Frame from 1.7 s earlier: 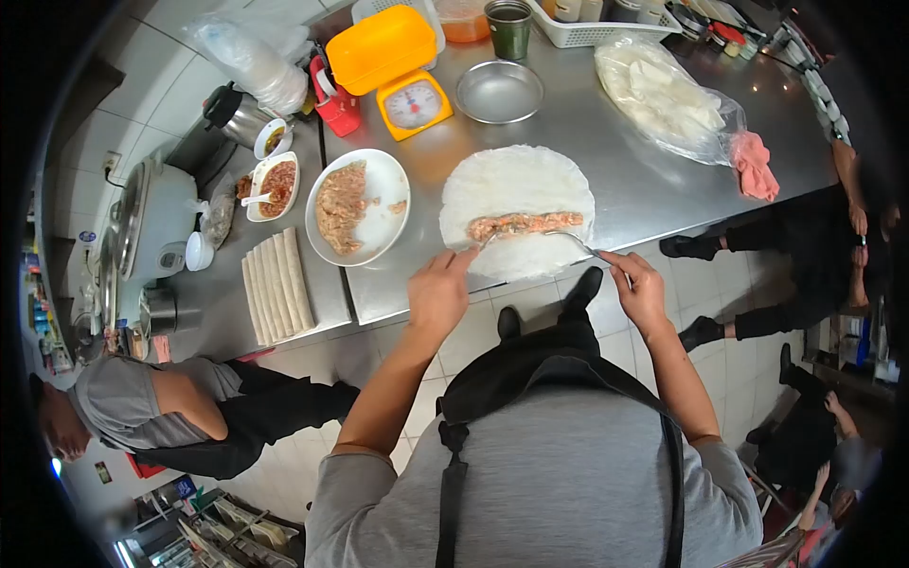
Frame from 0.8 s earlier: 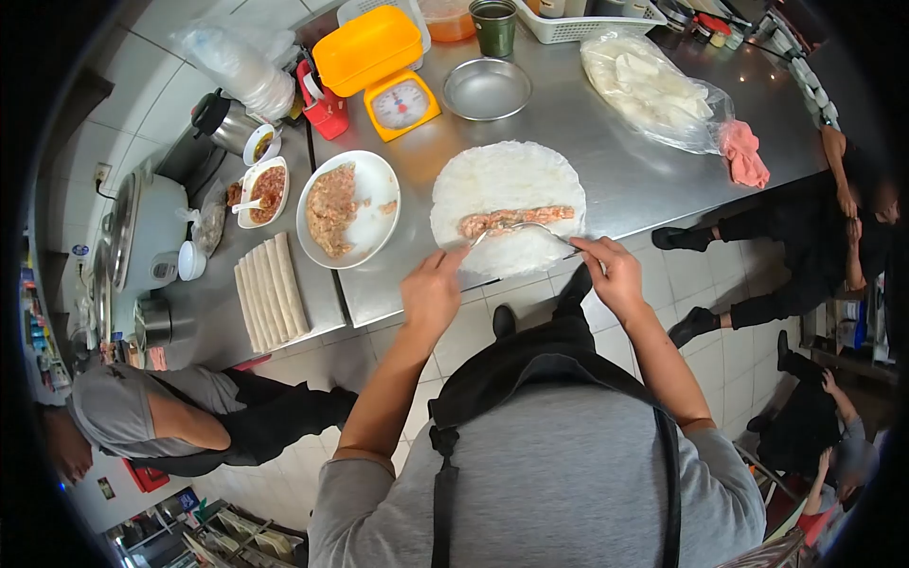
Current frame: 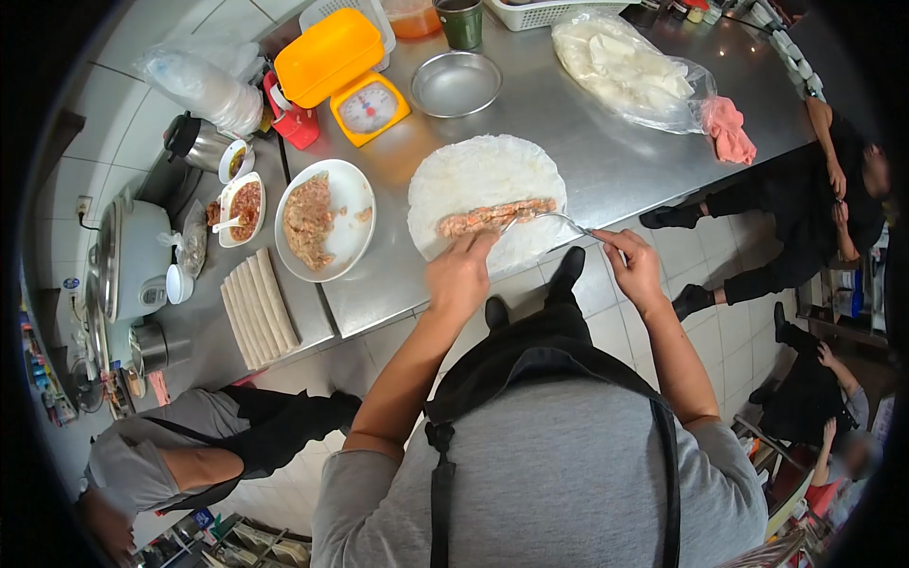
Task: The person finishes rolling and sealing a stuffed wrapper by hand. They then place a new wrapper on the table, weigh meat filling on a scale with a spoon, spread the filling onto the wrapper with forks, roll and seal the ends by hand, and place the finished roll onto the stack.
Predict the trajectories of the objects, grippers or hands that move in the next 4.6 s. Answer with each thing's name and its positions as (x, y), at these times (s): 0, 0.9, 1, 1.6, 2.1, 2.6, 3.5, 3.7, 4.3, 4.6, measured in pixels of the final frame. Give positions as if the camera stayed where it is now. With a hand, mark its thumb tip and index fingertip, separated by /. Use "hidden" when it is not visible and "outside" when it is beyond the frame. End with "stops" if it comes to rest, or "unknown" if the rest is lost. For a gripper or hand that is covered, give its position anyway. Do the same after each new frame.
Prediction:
metal spoon: (508, 223) (526, 204) (517, 199) (482, 201) (462, 232) (434, 242) (417, 237) (418, 248) (422, 243) (429, 243)
metal fork: (565, 220) (565, 226) (569, 226) (560, 227) (542, 232) (492, 241) (477, 244) (468, 244) (479, 245) (485, 247)
left hand: (478, 251)/(492, 234) (490, 226)/(513, 209) (480, 225)/(504, 206) (458, 239)/(468, 221) (438, 266)/(451, 245) (411, 277)/(420, 256) (389, 288)/(400, 258) (393, 297)/(405, 270) (402, 282)/(408, 260) (408, 279)/(415, 258)
right hand: (607, 247)/(595, 233) (606, 253)/(595, 239) (610, 255)/(599, 240) (596, 245)/(584, 231) (570, 247)/(558, 234) (534, 258)/(518, 244) (524, 261)/(510, 250) (519, 261)/(503, 248) (523, 262)/(505, 250) (528, 266)/(511, 254)

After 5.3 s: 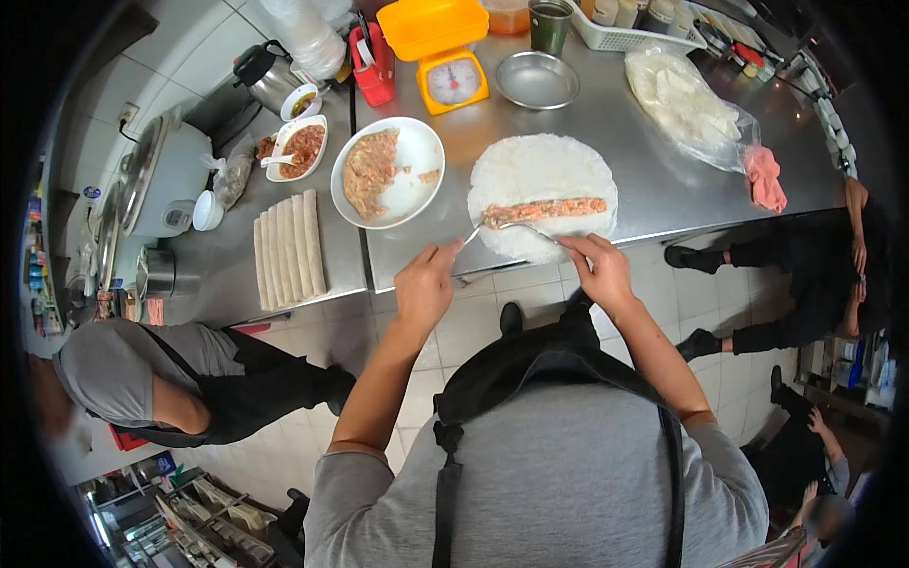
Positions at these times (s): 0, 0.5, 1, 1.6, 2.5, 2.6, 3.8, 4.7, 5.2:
metal spoon: (476, 230) (484, 215) (523, 218) (523, 211) (571, 214) (568, 205) (550, 208) (499, 228) (480, 226)
metal fork: (538, 230) (530, 234) (572, 229) (591, 233) (611, 222) (616, 223) (614, 225) (558, 229) (548, 237)
left hand: (444, 262)/(459, 243) (454, 252)/(468, 231) (494, 248)/(509, 232) (499, 245)/(512, 224) (539, 242)/(557, 222) (540, 238)/(558, 219) (517, 243)/(538, 216) (471, 260)/(486, 241) (453, 269)/(466, 246)
right hand: (574, 255)/(561, 240) (575, 258)/(561, 242) (607, 255)/(598, 241) (623, 257)/(615, 242) (643, 250)/(636, 234) (647, 250)/(640, 234) (645, 246)/(638, 231) (596, 251)/(585, 237) (584, 257)/(572, 243)

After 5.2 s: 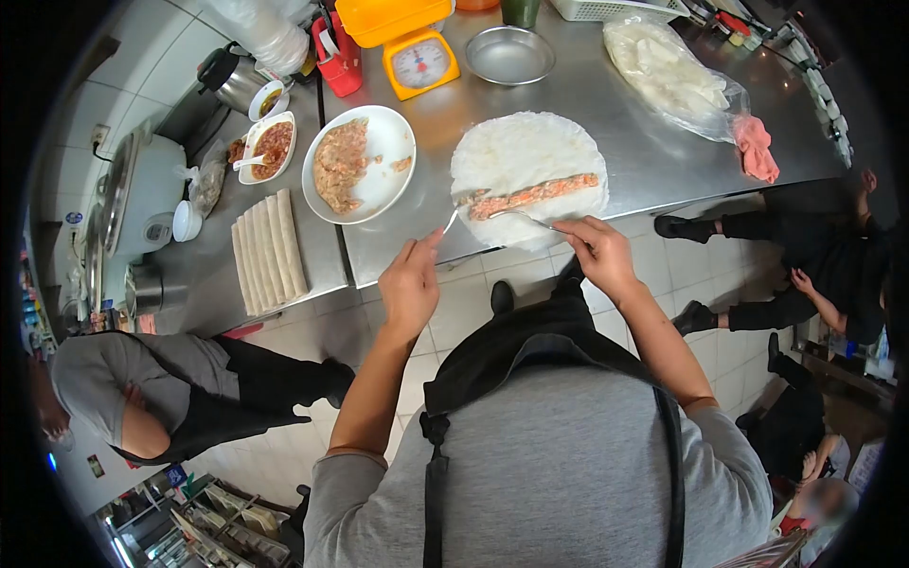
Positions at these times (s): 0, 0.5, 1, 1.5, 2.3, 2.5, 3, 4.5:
metal spoon: (456, 213) (465, 224) (453, 217) (493, 212) (354, 187) (354, 185) (350, 176) (350, 176)
metal fork: (530, 219) (514, 222) (529, 231) (553, 211) (402, 159) (382, 163) (399, 151) (399, 151)
left hand: (432, 260)/(443, 235) (433, 271)/(447, 245) (424, 261)/(436, 235) (460, 251)/(477, 226) (343, 223)/(341, 204) (349, 221)/(347, 208) (456, 230)/(453, 223) (495, 235)/(491, 206)
right hand: (569, 238)/(555, 224) (550, 243)/(539, 228) (571, 254)/(559, 239) (589, 236)/(578, 222) (442, 173)/(423, 153) (411, 171)/(403, 154) (549, 240)/(536, 230) (577, 208)/(570, 198)

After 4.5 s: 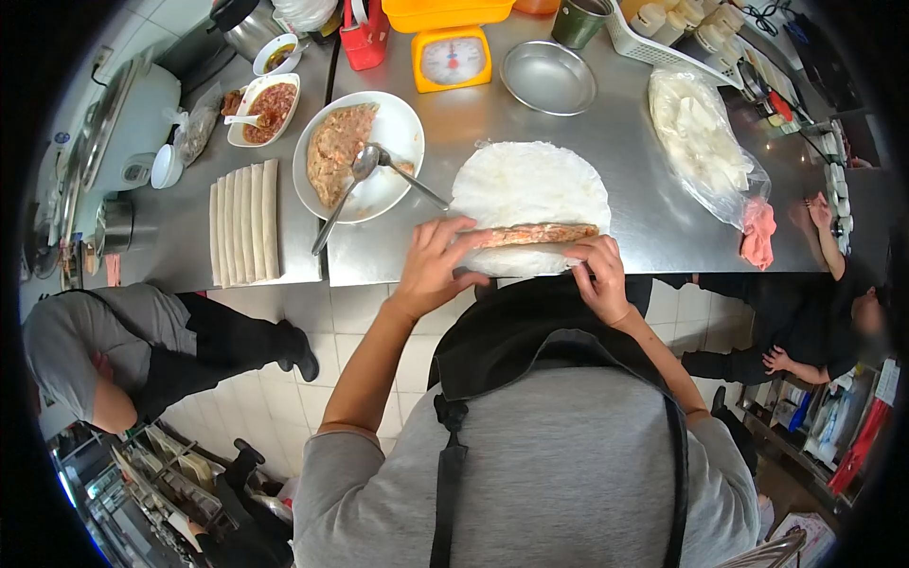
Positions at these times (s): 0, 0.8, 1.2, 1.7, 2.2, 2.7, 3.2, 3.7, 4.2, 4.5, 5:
round white wrapper with meat filling: (530, 210) (530, 219) (528, 220) (534, 214) (530, 208) (519, 194) (525, 192) (530, 197) (530, 195) (528, 204) (515, 200)
left hand: (484, 270)/(488, 242) (458, 269)/(474, 260) (405, 207)/(413, 198) (481, 291)/(488, 242) (486, 253)/(484, 248) (475, 199)/(470, 197) (543, 236)/(555, 208) (547, 242)/(554, 216) (551, 244)/(555, 213) (492, 251)/(492, 221) (505, 251)/(504, 228)
right hand: (572, 262)/(569, 253) (576, 286)/(572, 278) (571, 287)/(566, 277) (564, 273)/(566, 265) (566, 252)/(571, 240) (564, 196)/(565, 181) (548, 173)/(535, 157) (546, 166)/(530, 155) (546, 166)/(530, 156) (514, 181)/(492, 174) (503, 172)/(490, 169)

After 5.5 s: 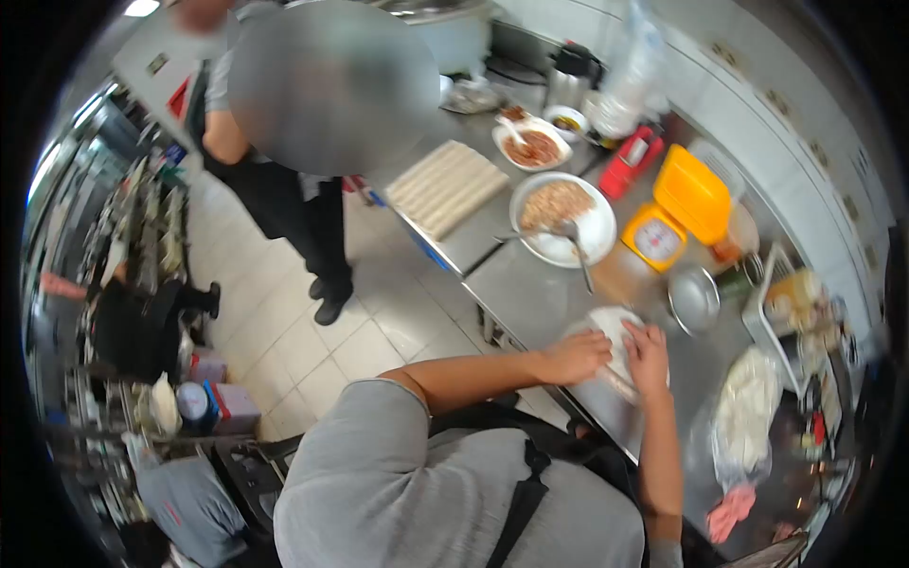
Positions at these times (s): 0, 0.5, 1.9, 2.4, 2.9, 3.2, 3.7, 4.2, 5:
left hand: (589, 378)/(601, 366) (596, 383)/(611, 372) (617, 404)/(642, 393) (586, 367)/(602, 356) (605, 388)/(621, 375) (611, 399)/(627, 387) (621, 408)/(637, 399) (617, 404)/(638, 391) (593, 383)/(610, 373)
right hand: (628, 342)/(625, 325) (635, 350)/(627, 329) (634, 349)/(629, 330) (614, 350)/(606, 324) (616, 348)/(610, 318) (620, 350)/(615, 320) (625, 355)/(622, 324) (627, 355)/(624, 324) (614, 353)/(610, 324)

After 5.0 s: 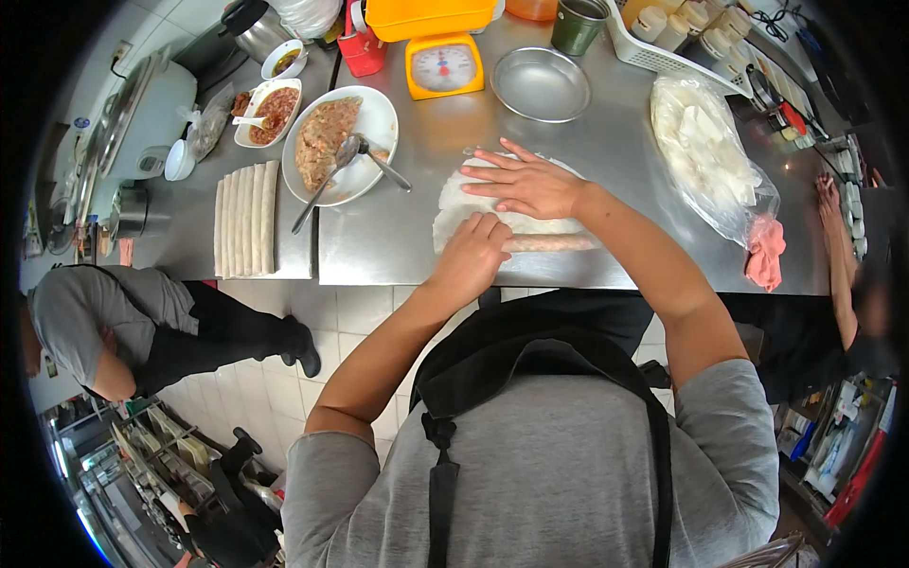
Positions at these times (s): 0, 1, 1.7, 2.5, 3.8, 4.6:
round white wrapper with meat filling: (514, 222) (516, 219) (516, 215) (521, 214) (522, 210) (526, 199)
left hand: (503, 258)/(508, 237) (564, 257)/(572, 237) (466, 264)/(472, 240) (478, 261)/(484, 209) (505, 246)/(522, 198) (506, 220)/(508, 160)
right hand: (497, 211)/(465, 190) (502, 201)/(470, 179) (541, 265)/(534, 242) (563, 258)/(559, 228) (536, 236)/(521, 221) (532, 225)/(523, 206)

